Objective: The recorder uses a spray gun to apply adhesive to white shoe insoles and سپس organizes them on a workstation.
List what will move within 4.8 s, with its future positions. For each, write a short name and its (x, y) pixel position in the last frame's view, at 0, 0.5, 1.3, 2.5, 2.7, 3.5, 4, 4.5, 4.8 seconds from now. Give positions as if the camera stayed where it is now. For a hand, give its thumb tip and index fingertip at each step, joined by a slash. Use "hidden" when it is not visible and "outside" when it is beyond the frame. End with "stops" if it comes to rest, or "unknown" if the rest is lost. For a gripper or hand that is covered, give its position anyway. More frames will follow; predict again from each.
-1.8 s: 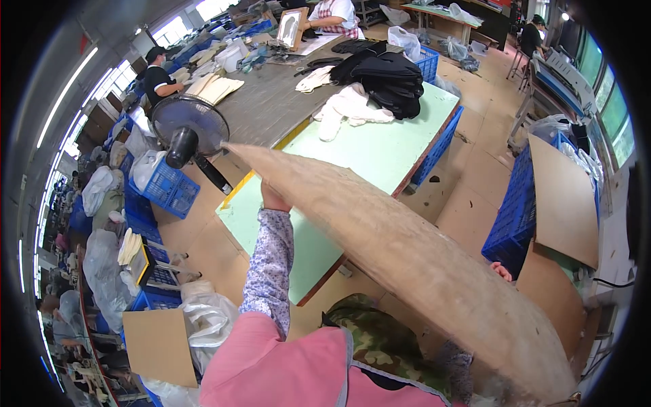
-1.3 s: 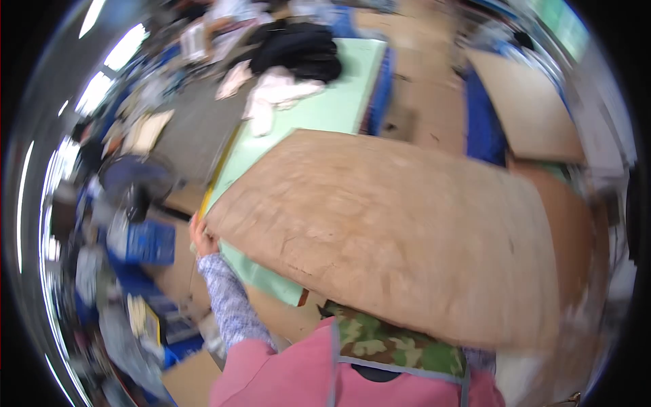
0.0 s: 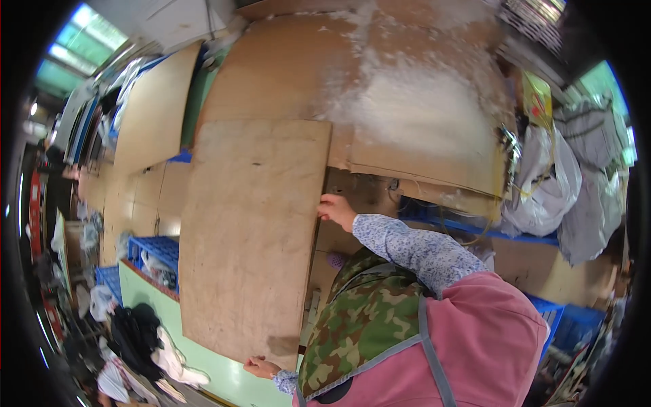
large brown board: (252, 234) (265, 193) stops
white woven sack with red print: hidden (482, 280) (490, 306) (441, 293) (429, 290) (444, 284) stops
large bundle of white fleece insoles: hidden hidden (468, 295) (468, 295) (468, 295) (459, 286) (473, 299) (499, 315) (527, 296)
left hand: (249, 359)/(251, 359) (319, 255)/(321, 259) (397, 240)/(395, 243) (443, 278)/(442, 278) (425, 271)/(422, 269) (445, 263)/(453, 257) (458, 290)/(457, 289) (486, 320)/(480, 320) (515, 306)/(507, 308)
right hand: (316, 208)/(314, 205) (399, 245)/(394, 240) (456, 309)/(460, 313) (426, 289)/(422, 290) (409, 302)/(404, 305) (432, 291)/(422, 293) (455, 290)/(454, 287) (498, 283)/(498, 280) (503, 230)/(503, 225)

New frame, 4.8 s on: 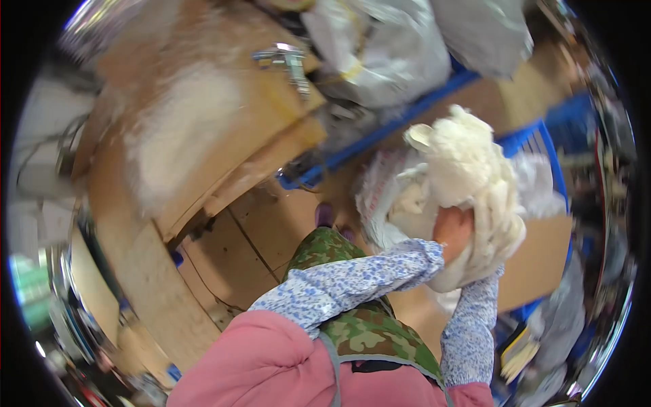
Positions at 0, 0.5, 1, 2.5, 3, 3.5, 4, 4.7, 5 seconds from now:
large bundle of white fleece insoles: (473, 188) (107, 67) (74, 158) (80, 173) stops
bunch of curled white insoles: hidden hidden hidden (132, 173) (83, 177) (77, 195) (70, 231) (73, 224) (60, 183)
left hand: (468, 208)/(461, 214) (97, 68)/(115, 55) (65, 149)/(63, 148) (107, 200)/(106, 196) (118, 207)/(111, 204) (78, 202)/(73, 196) (71, 242)/(60, 229) (70, 236)/(65, 227) (54, 179)/(52, 166)
right hand: (376, 129)/(373, 121) (124, 128)/(126, 120) (88, 142)/(90, 138) (129, 179)/(122, 174) (74, 176)/(74, 175) (74, 193)/(72, 194) (96, 191)/(96, 191) (87, 155)/(95, 149) (74, 108)/(78, 101)

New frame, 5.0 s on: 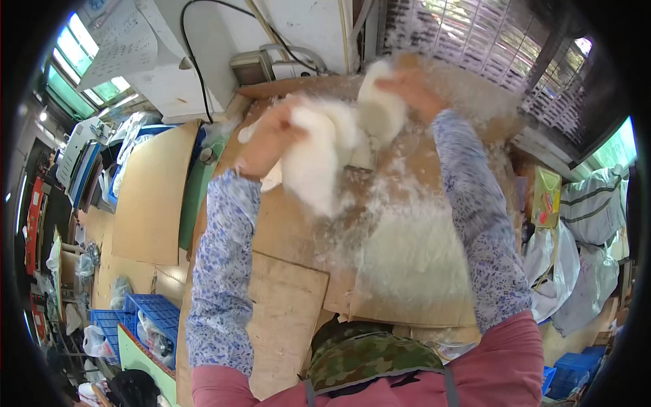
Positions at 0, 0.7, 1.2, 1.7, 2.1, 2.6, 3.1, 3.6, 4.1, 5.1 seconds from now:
bunch of curled white insoles: (317, 153) (349, 86) (265, 90) (287, 123) (290, 140) (271, 155) (255, 177) (208, 155) (220, 182) (203, 205)
left hand: (315, 134)/(323, 114) (319, 52)/(331, 36) (245, 75)/(249, 57) (284, 85)/(294, 71) (291, 97)/(302, 80) (244, 131)/(260, 116) (225, 155)/(241, 139) (192, 157)/(201, 143) (192, 185)/(205, 166) (178, 226)/(174, 195)
right hand: (392, 95)/(397, 92) (351, 52)/(344, 43) (305, 134)/(300, 132) (387, 56)/(384, 55) (372, 55)/(383, 55) (292, 102)/(275, 96) (269, 127)/(255, 127) (304, 106)/(303, 104) (333, 79)/(328, 73) (300, 106)/(302, 97)

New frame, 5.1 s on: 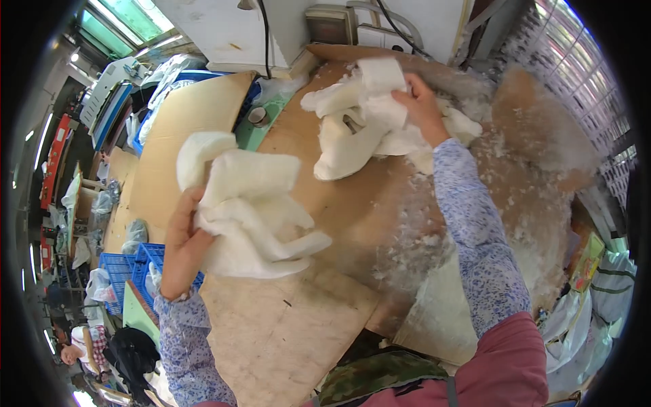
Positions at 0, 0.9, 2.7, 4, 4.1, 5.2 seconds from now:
bunch of curled white insoles: (249, 209) (293, 257) (272, 267) (285, 284) stops
bunch of flat white insoles: hidden hidden hidden (382, 156) (447, 115) (323, 174)
left hand: (210, 235)/(206, 190) (253, 281)/(263, 229) (243, 292)/(252, 277) (406, 71)/(405, 63) (440, 77)/(442, 65) (272, 175)/(276, 158)
right hand: (391, 91)/(393, 79) (544, 113)/(539, 109) (415, 97)/(416, 90) (529, 111)/(528, 111) (520, 105)/(520, 105) (488, 61)/(479, 59)

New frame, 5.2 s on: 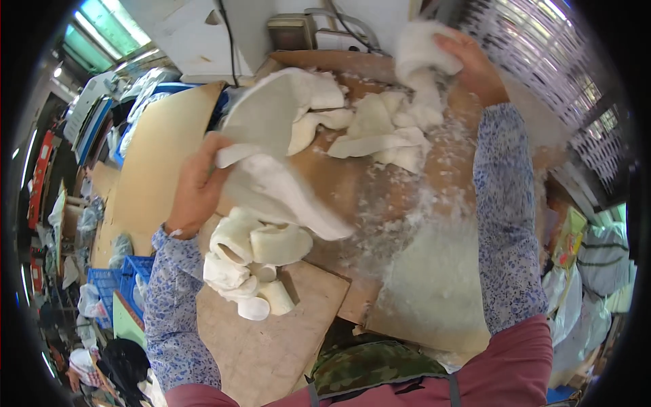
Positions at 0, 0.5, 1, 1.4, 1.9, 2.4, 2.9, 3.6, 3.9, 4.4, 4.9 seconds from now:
bunch of flat white insoles: (275, 163) (344, 189) (262, 205) (266, 184) (294, 228) (300, 265) (342, 247) (243, 221) (268, 255) (194, 246) (264, 273)
white fleece insole: hidden hidden hidden (438, 84) (424, 210) (410, 241) (410, 241) (410, 241) (410, 241) (393, 209) (439, 100)
left hand: (231, 167)/(233, 151) (288, 183)/(327, 162) (214, 189)/(231, 177) (202, 190)/(220, 134) (244, 217)/(271, 177) (256, 248)/(309, 226) (325, 239)/(390, 188) (170, 185)/(196, 170) (215, 189)/(227, 167) (138, 219)/(140, 185) (216, 266)/(216, 254)
right hand: (431, 45)/(425, 46) (416, 106)/(406, 83) (419, 131)/(426, 127) (436, 78)/(431, 69) (432, 107)/(437, 102) (407, 95)/(416, 84) (378, 125)/(366, 107) (349, 273)/(349, 267) (327, 224)/(316, 190) (364, 206)/(356, 199) (448, 100)/(452, 97)

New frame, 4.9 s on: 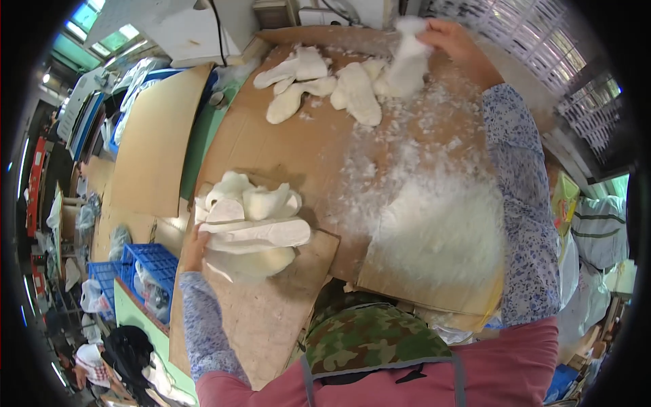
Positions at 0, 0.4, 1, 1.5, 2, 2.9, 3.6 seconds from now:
bunch of flat white insoles: (252, 242) (268, 241) stops
white fleece insole: (409, 59) (361, 97) (226, 214) (231, 240) stops
small bunch of white insoles: hidden hidden (363, 94) (346, 95) (287, 162) (276, 61) (322, 98)
left hand: (205, 237)/(204, 225) (191, 208)/(180, 180) (217, 205)/(216, 194) (204, 210)/(187, 185) (261, 150)/(266, 140) (254, 84)/(255, 68) (288, 57)/(288, 27)
right hand: (417, 57)/(421, 56) (368, 61)/(374, 66) (367, 101)/(376, 93) (350, 75)/(366, 63) (286, 147)/(272, 136) (376, 33)/(375, 32) (344, 65)/(332, 49)

